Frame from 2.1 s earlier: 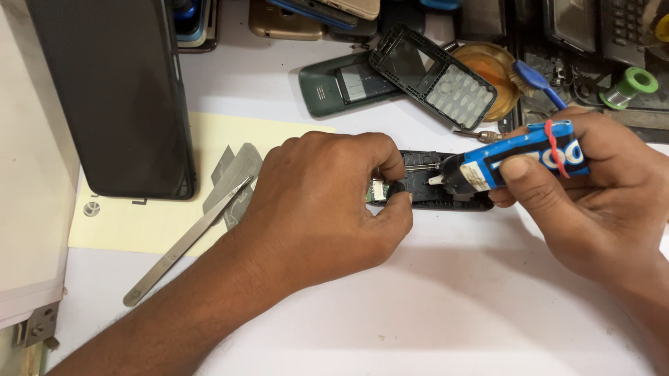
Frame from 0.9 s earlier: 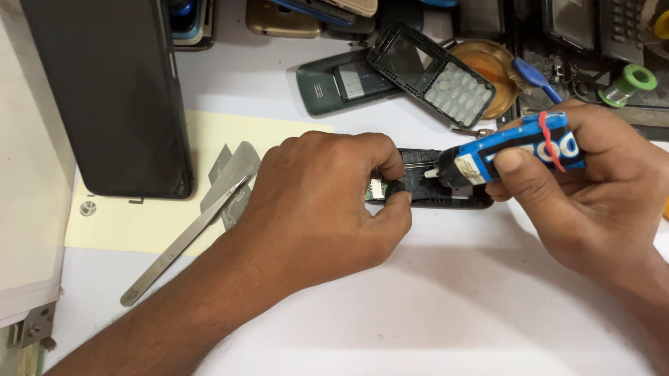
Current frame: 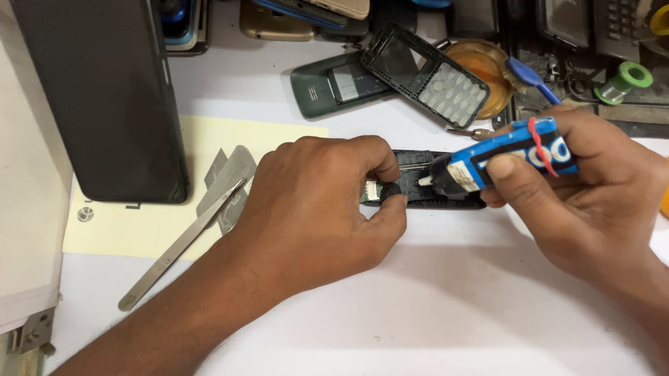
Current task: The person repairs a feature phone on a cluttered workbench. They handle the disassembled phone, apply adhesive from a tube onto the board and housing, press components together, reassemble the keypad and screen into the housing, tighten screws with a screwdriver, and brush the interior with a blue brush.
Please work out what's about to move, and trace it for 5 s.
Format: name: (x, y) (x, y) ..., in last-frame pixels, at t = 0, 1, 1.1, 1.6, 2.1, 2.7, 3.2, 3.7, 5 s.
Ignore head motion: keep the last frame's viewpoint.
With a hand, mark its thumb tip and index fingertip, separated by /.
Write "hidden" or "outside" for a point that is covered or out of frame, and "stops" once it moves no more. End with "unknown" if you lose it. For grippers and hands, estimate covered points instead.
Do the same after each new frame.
blue and black adhesive tube: (499, 160) (521, 139) (520, 138) (527, 137) (528, 136) (517, 146) (516, 147) (514, 151) (501, 169)
small white tube cap with pin: hidden (312, 134) (313, 132) (337, 122) (375, 173) (409, 178) (411, 178) (413, 181) (421, 183)
left hand: (390, 207)/(382, 195) (319, 155)/(350, 101) (319, 158)/(353, 105) (359, 124)/(347, 71) (406, 184)/(376, 132) (411, 188)/(404, 174) (413, 189)/(406, 175) (413, 191)/(408, 176) (418, 180)/(405, 194)
right hand: (503, 160)/(511, 144) (557, 118)/(520, 101) (559, 118)/(522, 99) (570, 117)/(534, 101) (577, 117)/(545, 93) (557, 130)/(541, 98) (554, 131)/(538, 101) (553, 132)/(535, 103) (523, 167)/(531, 130)

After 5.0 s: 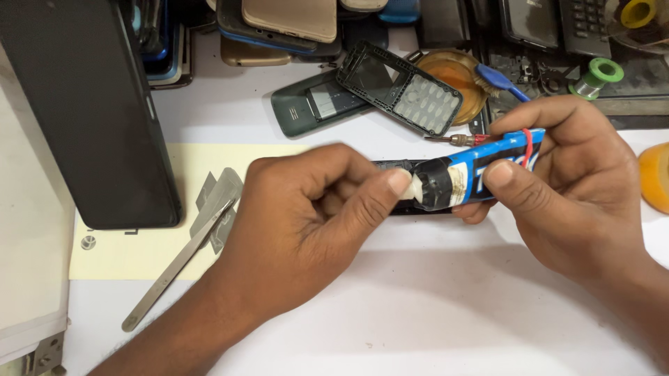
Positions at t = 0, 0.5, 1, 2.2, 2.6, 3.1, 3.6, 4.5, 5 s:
blue and black adhesive tube: (476, 172) (480, 172) (471, 184) (561, 70) stops
small white tube cap with pin: (409, 189) (408, 188) (399, 196) (565, 13) stops
phone circuit board with screen and speaker: (393, 167) (393, 167) (393, 167) (364, 197) (364, 199) (360, 205) (362, 204) (356, 203) (355, 202)
black phone back housing: (412, 209) (412, 209) (412, 209) (412, 209) (420, 194) (418, 202) (411, 180) stops
left hand: (396, 189)/(387, 202) (393, 187)/(370, 228) (401, 207)/(386, 197) (360, 232)/(380, 180) (367, 221)/(377, 199) (391, 228)/(377, 202) (392, 226)/(381, 197) (373, 210)/(377, 196) (373, 210)/(376, 196)
right hand: (500, 168)/(507, 131) (505, 171)/(510, 130) (497, 172)/(483, 144) (474, 176)/(478, 119) (418, 226)/(400, 151) (412, 234)/(396, 174) (414, 229)/(402, 200) (415, 230)/(399, 197) (419, 228)/(401, 194)

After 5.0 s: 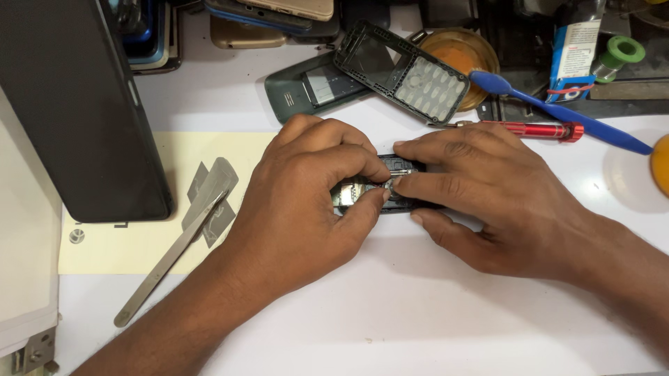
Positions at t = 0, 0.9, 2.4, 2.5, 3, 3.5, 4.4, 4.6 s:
phone circuit board with screen and speaker: (353, 192) (361, 187) (361, 182) (364, 183) (379, 189) (394, 218) (419, 219) (418, 221)
black phone back housing: (410, 167) (421, 187) (438, 194) (448, 194) (453, 182) stops
left hand: (373, 201)/(375, 187) (376, 217)/(389, 135) (394, 213)/(385, 104) (397, 214)/(390, 104) (418, 229)/(393, 122) (413, 210)/(393, 137) (408, 203)/(410, 171) (406, 203)/(408, 173)
right hand: (420, 220)/(401, 184) (417, 222)/(409, 153) (402, 220)/(412, 114) (409, 218)/(420, 113) (441, 205)/(444, 106) (449, 189)/(434, 149) (444, 252)/(442, 216) (443, 254)/(441, 217)

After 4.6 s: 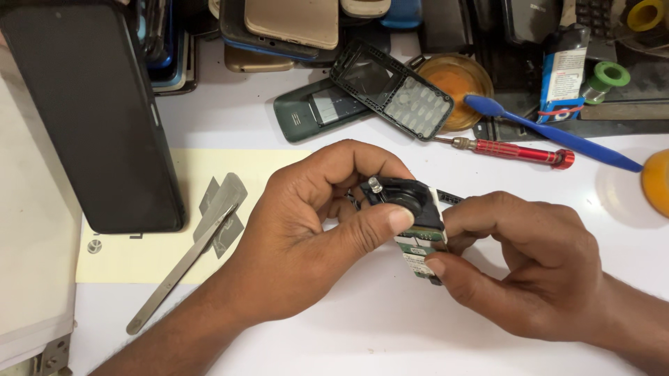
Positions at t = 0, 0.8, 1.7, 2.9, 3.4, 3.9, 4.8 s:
phone circuit board with screen and speaker: (417, 235) (428, 233) (442, 201) (475, 186) (480, 193) (480, 202) (482, 217)
black phone back housing: (447, 198) (447, 198) (447, 198) (399, 212) (417, 247) stops
left hand: (404, 218)/(406, 189) (399, 208)/(402, 182) (394, 222)/(409, 142) (383, 236)/(387, 112) (414, 241)/(414, 128) (423, 217)/(409, 123) (428, 234)/(403, 182)
right hand: (441, 267)/(439, 232) (471, 228)/(434, 240) (442, 234)/(449, 163) (475, 215)/(469, 165) (496, 215)/(473, 173) (522, 201)/(481, 183) (524, 213)/(481, 203)

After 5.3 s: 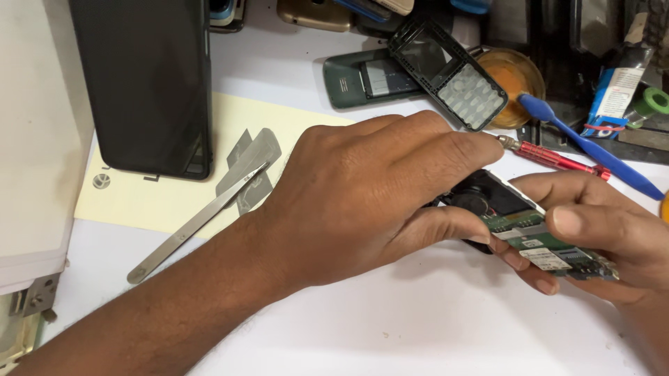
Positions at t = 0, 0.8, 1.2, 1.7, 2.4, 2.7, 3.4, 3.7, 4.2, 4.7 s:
phone circuit board with screen and speaker: (520, 227) (514, 228) (510, 226) stops
left hand: (491, 243)/(496, 148) (472, 226)/(488, 167) (469, 231)/(483, 168) (471, 236)/(469, 180) (467, 218)/(472, 183) (482, 220)/(484, 182) (460, 222)/(468, 188) (478, 221)/(484, 182) (476, 211)/(483, 173) (469, 210)/(478, 180)
right hand: (553, 214)/(499, 228) (540, 220)/(485, 228) (542, 225)/(489, 225) (529, 226)/(482, 223) (530, 226)/(485, 221) (528, 227)/(481, 223) (525, 226)/(482, 225) (527, 226)/(481, 224) (536, 224)/(483, 228) (535, 218)/(485, 228)

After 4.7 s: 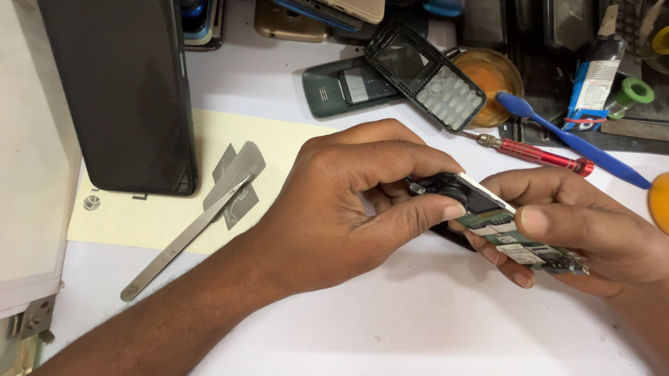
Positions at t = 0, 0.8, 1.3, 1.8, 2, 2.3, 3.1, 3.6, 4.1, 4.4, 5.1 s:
phone circuit board with screen and speaker: (494, 222) (498, 189) (483, 205) (466, 210) (464, 209) (458, 209) (467, 194) (456, 193) (454, 187) (452, 189) (437, 180)
black phone back housing: (452, 234) (425, 201) (415, 219) (413, 221) (409, 219) (430, 211) (454, 192) (449, 191) (445, 189) (443, 191) (432, 183)
left hand: (449, 212)/(457, 181) (378, 221)/(415, 109) (389, 223)/(429, 130) (391, 226)/(432, 132) (386, 227)/(429, 137) (382, 219)/(429, 131) (409, 183)/(425, 162) (390, 168)/(414, 149) (413, 186)/(416, 122) (413, 188)/(414, 113) (402, 178)/(405, 123)
right hand: (523, 214)/(476, 226) (513, 214)/(505, 180) (479, 230)/(474, 183) (467, 244)/(462, 182) (471, 243)/(463, 182) (462, 244)/(462, 170) (454, 221)/(475, 140) (471, 214)/(470, 157) (478, 193)/(453, 189) (474, 198)/(449, 189) (462, 217)/(444, 202)

